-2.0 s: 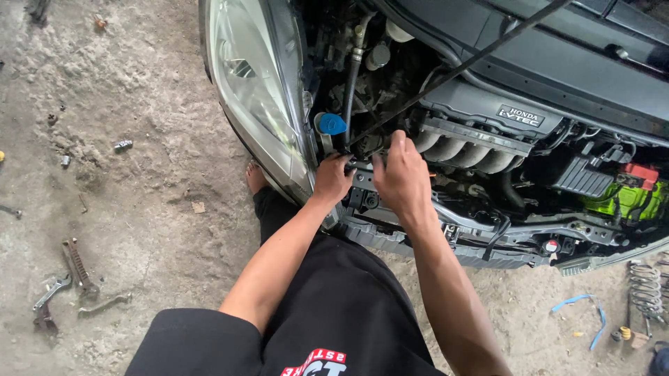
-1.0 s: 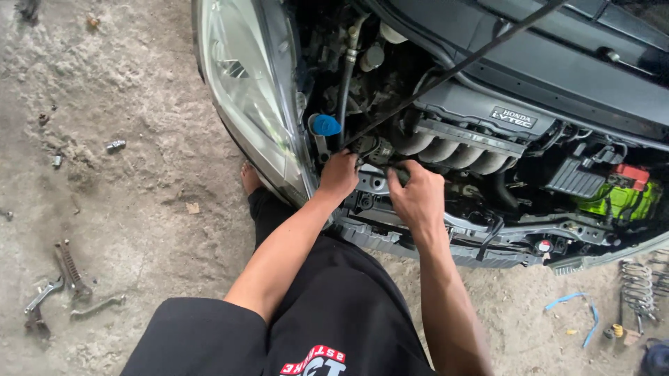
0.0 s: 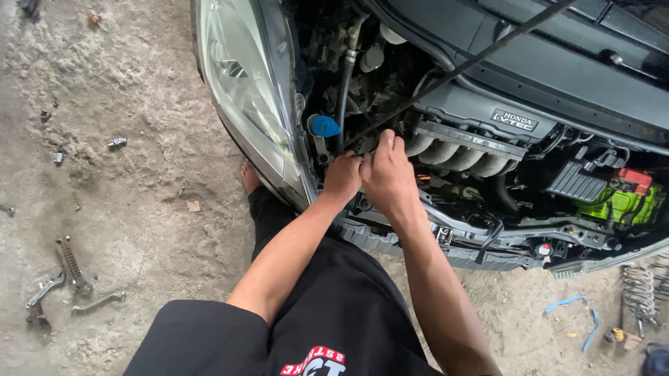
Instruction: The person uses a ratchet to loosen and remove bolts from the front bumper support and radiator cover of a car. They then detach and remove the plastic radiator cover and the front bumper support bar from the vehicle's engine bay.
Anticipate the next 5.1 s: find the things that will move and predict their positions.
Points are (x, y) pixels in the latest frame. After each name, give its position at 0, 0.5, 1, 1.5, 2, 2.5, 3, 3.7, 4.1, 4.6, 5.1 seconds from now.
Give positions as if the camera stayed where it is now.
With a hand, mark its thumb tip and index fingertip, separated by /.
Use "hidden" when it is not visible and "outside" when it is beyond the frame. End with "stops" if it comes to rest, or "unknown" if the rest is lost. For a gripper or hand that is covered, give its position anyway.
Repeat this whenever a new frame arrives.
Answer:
green-handled driver tool: (381, 168) (370, 158) (376, 172) (375, 185) (326, 181) outside outside outside outside outside outside
left hand: (364, 166)/(361, 160) (361, 162)/(359, 171) (362, 164)/(362, 160) (365, 167)/(365, 162) (326, 171)/(330, 163) outside outside outside outside outside outside
right hand: (366, 157)/(382, 138) (364, 144)/(376, 148) (372, 162)/(375, 157) (371, 180)/(378, 167) (315, 175)/(331, 173) outside outside outside outside outside outside

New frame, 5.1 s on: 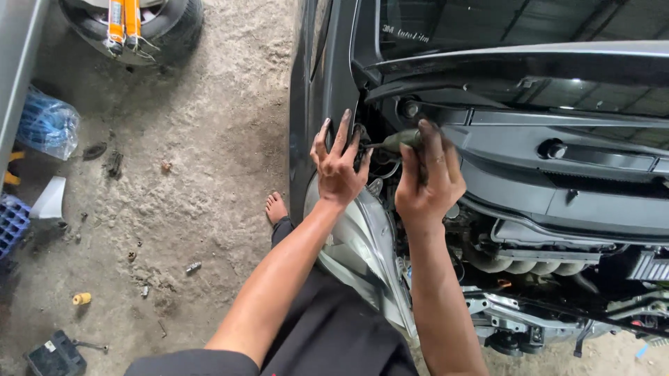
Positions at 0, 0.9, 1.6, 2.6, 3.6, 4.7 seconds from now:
green-handled driver tool: (398, 142) (389, 158) (396, 142) (400, 124) (387, 123) (386, 120)
left hand: (370, 149)/(360, 130) (368, 144)/(369, 127) (369, 136)/(362, 122) (364, 155)/(364, 118) (363, 147)/(356, 144) (361, 147)/(357, 148)
right hand: (407, 147)/(423, 124) (391, 164)/(405, 143) (401, 153)/(417, 135) (401, 128)/(419, 101) (386, 126)/(401, 98) (392, 119)/(400, 96)

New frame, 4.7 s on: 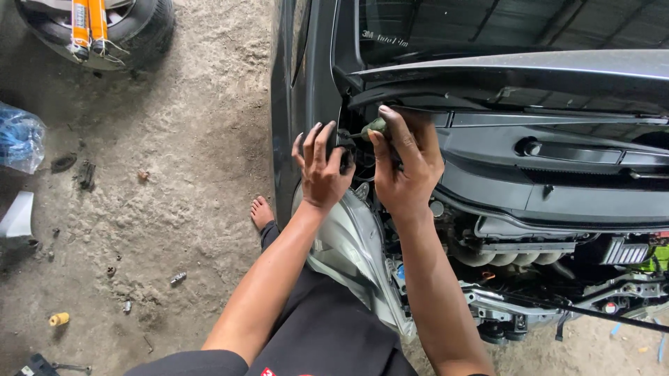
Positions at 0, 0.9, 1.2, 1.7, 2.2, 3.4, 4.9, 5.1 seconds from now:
green-handled driver tool: (372, 129) (373, 132) (374, 135) (376, 139) (390, 159) (546, 372) (487, 228) (487, 227)
left hand: (346, 152)/(343, 154) (359, 134)/(354, 136) (357, 138)/(350, 117) (356, 138)/(343, 127) (355, 142)/(349, 137) (420, 262)/(415, 246) (446, 206)/(436, 199) (445, 205)/(436, 200)
right hand: (377, 129)/(385, 106) (368, 132)/(381, 108) (371, 135)/(384, 114) (389, 133)/(392, 110) (403, 138)/(412, 155) outside (484, 226)/(491, 225) (479, 225)/(495, 221)

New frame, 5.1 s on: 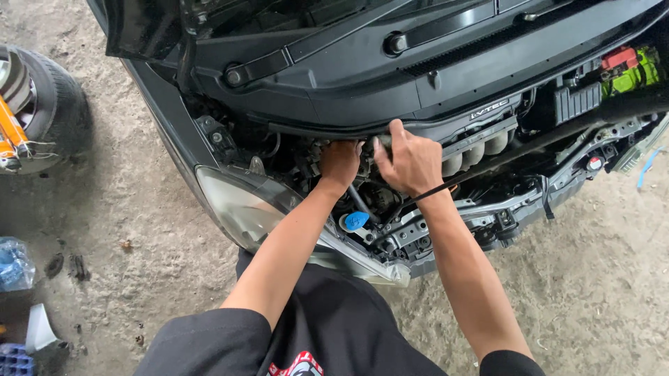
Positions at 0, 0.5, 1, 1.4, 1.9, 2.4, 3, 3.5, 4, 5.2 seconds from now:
green-handled driver tool: (384, 142) (385, 149) (422, 161) (412, 157) (404, 153) (405, 150) (407, 146) (411, 183) (504, 222) (516, 26)
left hand: (363, 141)/(358, 140) (362, 145)/(357, 143) (369, 160)/(370, 145) (367, 164)/(371, 146) (382, 152)/(377, 148) (386, 148)/(379, 161) (396, 150)/(388, 152) (382, 174)/(381, 171) (391, 241)/(403, 228) (454, 111)/(424, 78)
right hand: (374, 144)/(390, 133) (371, 155)/(385, 141) (405, 152)/(421, 157) (400, 150)/(419, 162) (391, 148)/(413, 151) (394, 132)/(418, 135) (397, 147)/(417, 134) (424, 180)/(427, 179) (522, 240)/(523, 236) (533, 13)/(515, 25)

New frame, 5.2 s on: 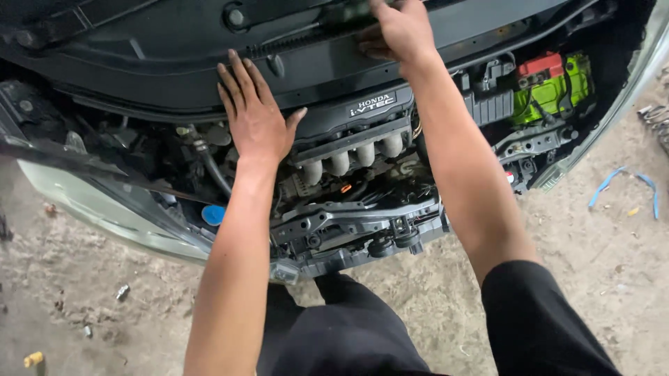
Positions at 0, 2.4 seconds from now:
left hand: (303, 105)/(247, 61) (398, 16)/outside
right hand: outside/(367, 10) (434, 84)/(437, 94)

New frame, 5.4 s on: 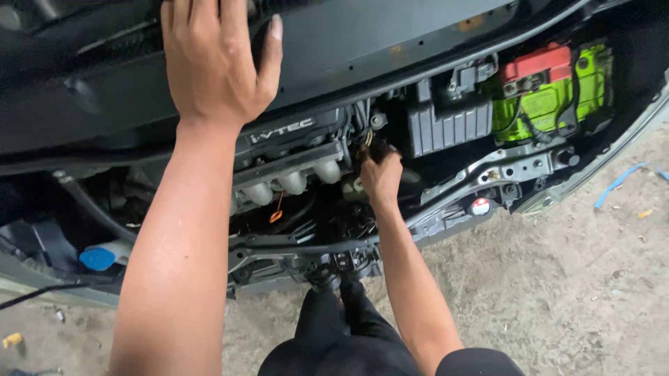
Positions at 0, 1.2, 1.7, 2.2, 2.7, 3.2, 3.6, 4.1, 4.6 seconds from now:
left hand: (276, 18)/outside (273, 22)/(245, 12) unknown
right hand: (364, 147)/(369, 148) (352, 149)/(355, 143) (350, 155)/(355, 150) (352, 151)/(357, 147) (363, 153)/(368, 158) (364, 150)/(374, 137) (356, 146)/(365, 136) (367, 144)/(368, 148) (369, 104)/(376, 116)

